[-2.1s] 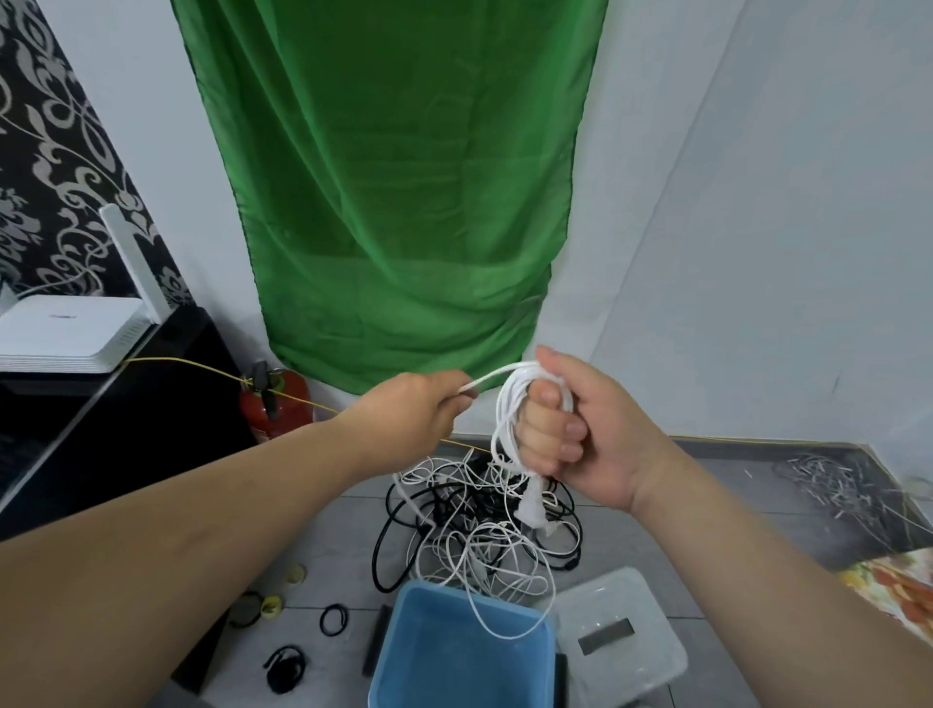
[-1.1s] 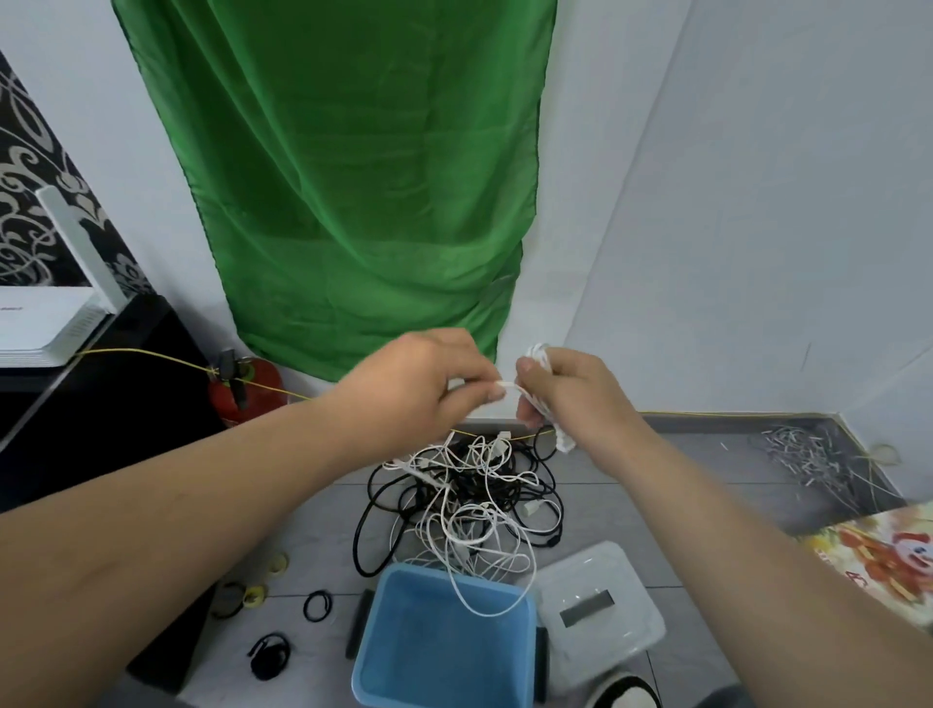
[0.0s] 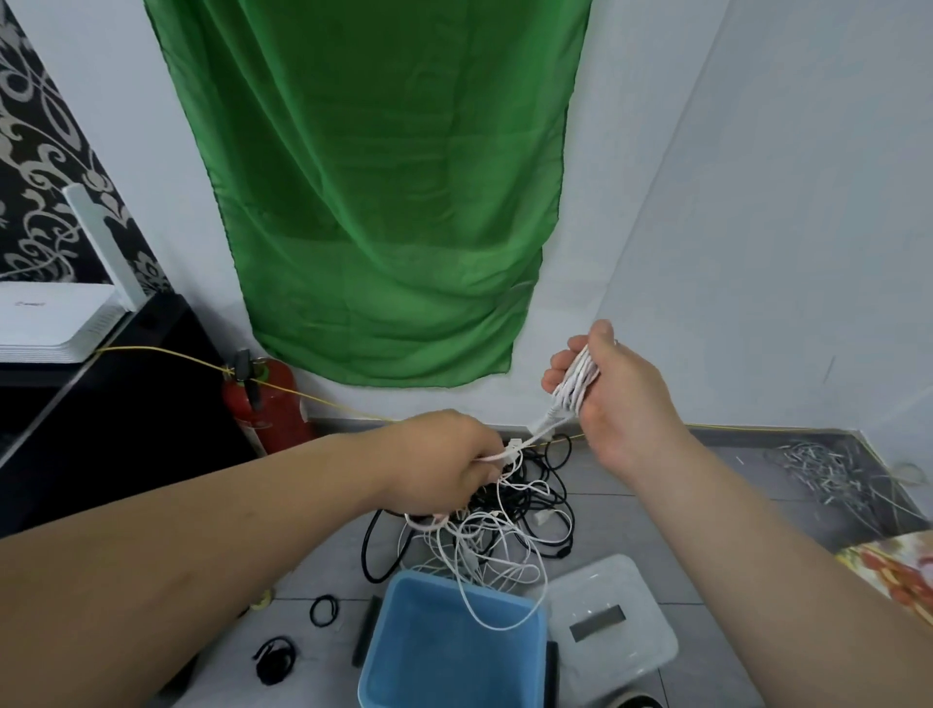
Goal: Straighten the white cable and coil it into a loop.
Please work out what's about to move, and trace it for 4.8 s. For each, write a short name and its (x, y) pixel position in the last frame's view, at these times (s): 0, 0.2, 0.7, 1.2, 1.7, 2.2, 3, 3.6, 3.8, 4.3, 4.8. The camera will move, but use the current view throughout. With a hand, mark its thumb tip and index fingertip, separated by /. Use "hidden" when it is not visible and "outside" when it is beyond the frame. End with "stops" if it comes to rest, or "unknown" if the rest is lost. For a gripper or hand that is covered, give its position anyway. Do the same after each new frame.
white extension cable: (573, 388) (579, 355) (494, 412) (561, 390) (521, 409) (543, 366) (521, 422) (551, 371) (566, 371) (437, 373) (435, 379)
left hand: (493, 467)/(479, 477) (473, 454)/(456, 463) (466, 378)/(465, 399) (504, 505)/(484, 504) (490, 367)/(460, 374) (452, 474)/(432, 489) (485, 373)/(467, 369) (463, 448)/(450, 463) (507, 476)/(489, 482) (430, 367)/(431, 369) (417, 430)/(405, 449)
right hand: (597, 324)/(568, 347) (564, 342)/(569, 378) (491, 356)/(485, 410) (584, 330)/(559, 348) (507, 359)/(499, 412) (580, 312)/(574, 338) (489, 366)/(501, 427) (596, 297)/(578, 329) (610, 306)/(586, 324) (453, 355)/(467, 423) (462, 305)/(449, 355)

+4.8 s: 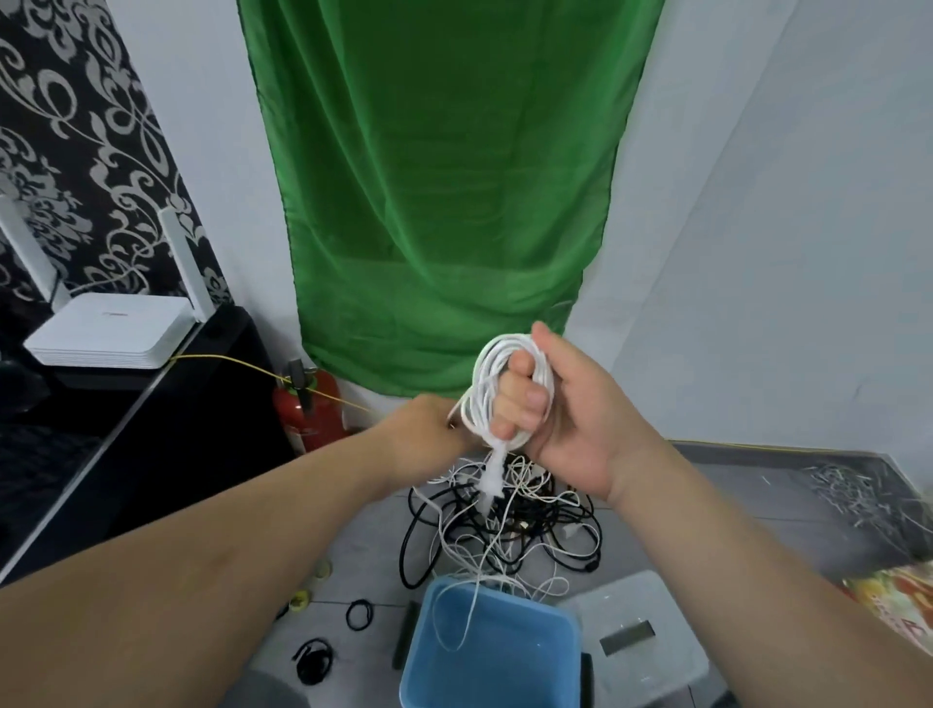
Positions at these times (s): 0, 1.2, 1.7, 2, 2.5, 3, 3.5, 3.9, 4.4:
white extension cable: (500, 391) (524, 404) (611, 382) (572, 416) (567, 364) (592, 413) (554, 431) (569, 453) (528, 441)
left hand: (476, 438)/(467, 456) (489, 393)/(485, 415) (541, 453)/(530, 469) (537, 380)/(500, 383) (483, 461)/(492, 475) (570, 441)/(553, 444) (546, 438)/(541, 375) (558, 440)/(569, 369) (516, 412)/(526, 389)
right hand: (530, 325)/(522, 370) (545, 331)/(544, 385) (607, 332)/(594, 356) (549, 367)/(549, 418) (610, 307)/(603, 341) (575, 351)/(570, 391) (548, 359)/(545, 452) (539, 403)/(523, 449) (522, 460)/(519, 408)

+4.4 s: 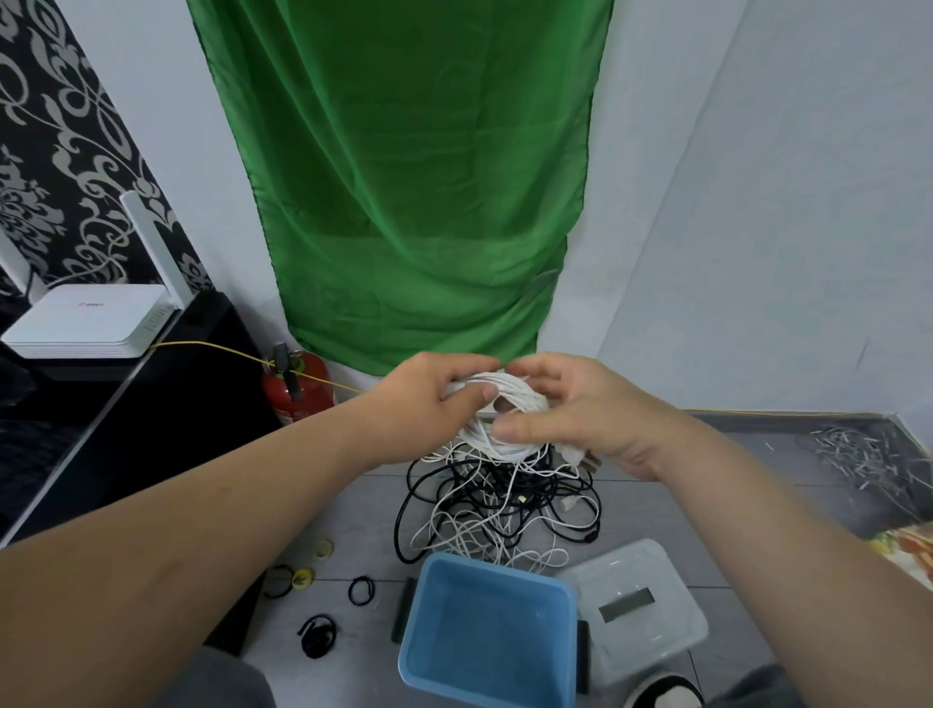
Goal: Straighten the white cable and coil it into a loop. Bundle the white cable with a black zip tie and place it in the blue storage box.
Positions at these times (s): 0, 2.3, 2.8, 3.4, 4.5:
white extension cable: (503, 413) (415, 531) (433, 463) (464, 453) (469, 443)
black cable tie strap: (362, 590) (361, 579) (362, 473) (428, 387) (457, 427)
left hand: (491, 385)/(502, 361) (374, 619)/(365, 596) (358, 490)/(365, 472) (424, 393)/(422, 339) (460, 393)/(468, 374)
right hand: (492, 432)/(495, 380) (422, 516)/(426, 538) (436, 438)/(455, 458) (474, 417)/(486, 453) (458, 396)/(462, 428)

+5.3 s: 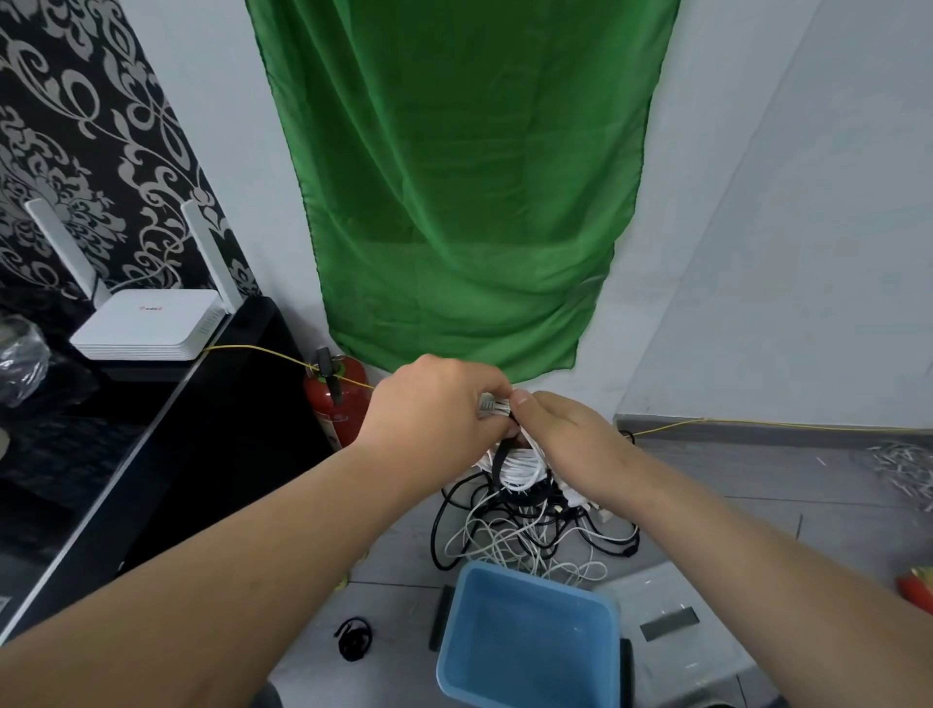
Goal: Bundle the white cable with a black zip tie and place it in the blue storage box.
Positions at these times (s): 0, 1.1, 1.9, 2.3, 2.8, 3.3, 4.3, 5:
white extension cable: (520, 460) (512, 466) (514, 468) (511, 466) (509, 464) (508, 473) (508, 479) (509, 499)
black cable tie strap: (504, 450) (492, 465) (502, 451) (506, 439) (503, 426) (491, 418) (510, 425) (515, 425)
left hand: (517, 415)/(514, 390) (498, 436)/(500, 417) (494, 436)/(505, 422) (496, 431)/(510, 416) (509, 429)/(486, 419) (502, 444)/(496, 424) (527, 463)/(500, 387) (510, 406)/(526, 409)
right hand: (518, 386)/(502, 421) (484, 421)/(478, 456) (494, 436)/(492, 449) (493, 423)/(475, 428) (499, 415)/(488, 420) (497, 415)/(480, 399) (494, 440)/(491, 422) (507, 466)/(484, 438)

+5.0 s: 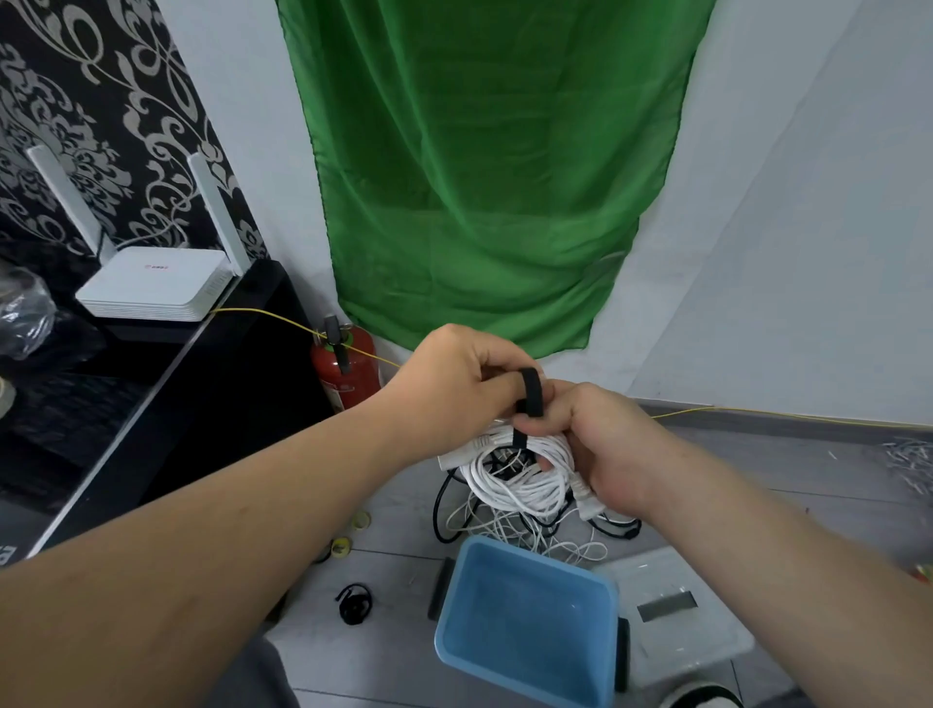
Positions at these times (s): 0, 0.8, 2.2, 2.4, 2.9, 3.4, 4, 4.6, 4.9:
white extension cable: (519, 474) (522, 449) (522, 453) (527, 450) (535, 447) (540, 458) (526, 451) (532, 520) (524, 567)
black cable tie strap: (529, 400) (511, 395) (522, 419) (521, 410) (516, 404) (538, 413) (520, 401) (525, 469) (523, 526)
left hand: (525, 380)/(543, 384) (532, 383)/(538, 376) (522, 419)/(520, 385) (521, 414)/(517, 383) (535, 421)/(525, 396) (547, 442)/(558, 406) (527, 425)/(525, 385) (527, 473)/(521, 469) (524, 537)/(523, 526)
right hand: (520, 441)/(495, 412) (521, 395)/(519, 391) (529, 378)/(511, 394) (531, 373)/(510, 385) (527, 423)/(509, 429) (539, 406)/(534, 411) (533, 408)/(518, 397) (532, 487)/(535, 486) (525, 550)/(546, 547)

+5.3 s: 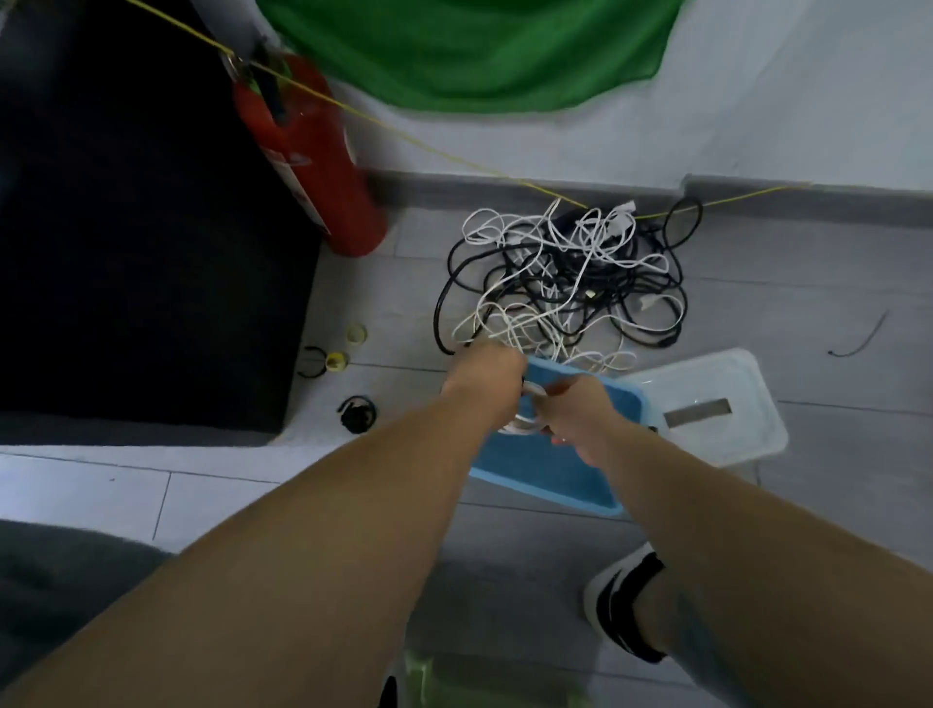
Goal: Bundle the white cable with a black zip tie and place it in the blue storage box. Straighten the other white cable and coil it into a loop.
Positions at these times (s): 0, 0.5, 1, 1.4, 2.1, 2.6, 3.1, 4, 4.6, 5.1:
black cable tie strap: (526, 367) (511, 391) stops
white power cable with plug: (554, 263) (554, 263) (554, 263) (577, 228) (580, 218) outside hidden outside outside hidden
left hand: (511, 384)/(512, 383) (479, 383)/(493, 372) (495, 352)/(514, 328) (538, 320)/(542, 310) (541, 247)/(539, 234) (595, 11)/(567, 35) outside (759, 76)/(721, 131) (678, 40)/(610, 138) (596, 65)/(439, 69)
right hand: (539, 406)/(536, 413) (525, 383)/(531, 390) (577, 322)/(578, 343) (580, 273)/(580, 289) (610, 240)/(599, 232) outside outside outside outside outside

